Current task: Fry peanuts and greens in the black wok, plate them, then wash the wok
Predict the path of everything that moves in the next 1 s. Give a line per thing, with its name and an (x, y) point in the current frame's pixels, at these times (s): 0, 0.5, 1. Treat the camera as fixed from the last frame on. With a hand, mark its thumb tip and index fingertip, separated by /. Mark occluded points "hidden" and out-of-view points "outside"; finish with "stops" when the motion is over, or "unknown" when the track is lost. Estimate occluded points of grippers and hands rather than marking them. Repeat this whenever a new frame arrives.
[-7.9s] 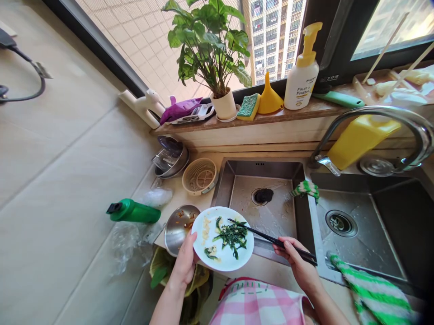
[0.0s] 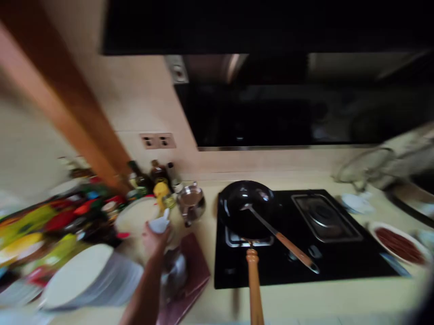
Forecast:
small white seasoning container: (159, 226) (251, 244) (385, 271)
small white plastic spoon: (166, 215) (258, 238) (404, 274)

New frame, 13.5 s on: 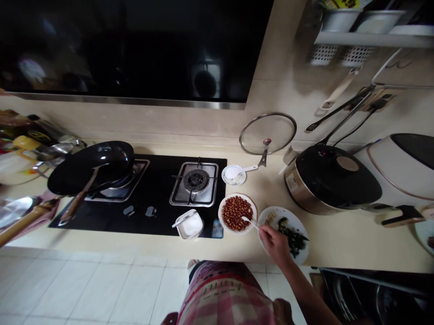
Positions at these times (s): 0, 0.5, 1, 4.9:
small white plastic spoon: (250, 222) (251, 215) (200, 232) hidden
right hand: (260, 231)/(257, 233) (261, 223)/(257, 224) (212, 238)/(205, 243) unknown

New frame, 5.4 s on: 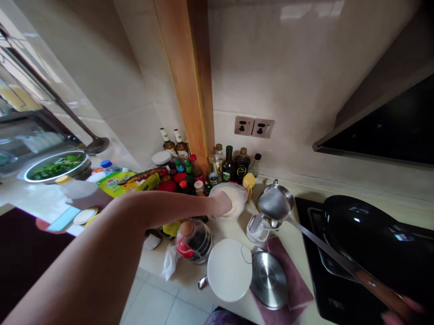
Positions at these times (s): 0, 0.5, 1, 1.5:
metal spatula with wooden handle: hidden (264, 224) (250, 220) (251, 222)

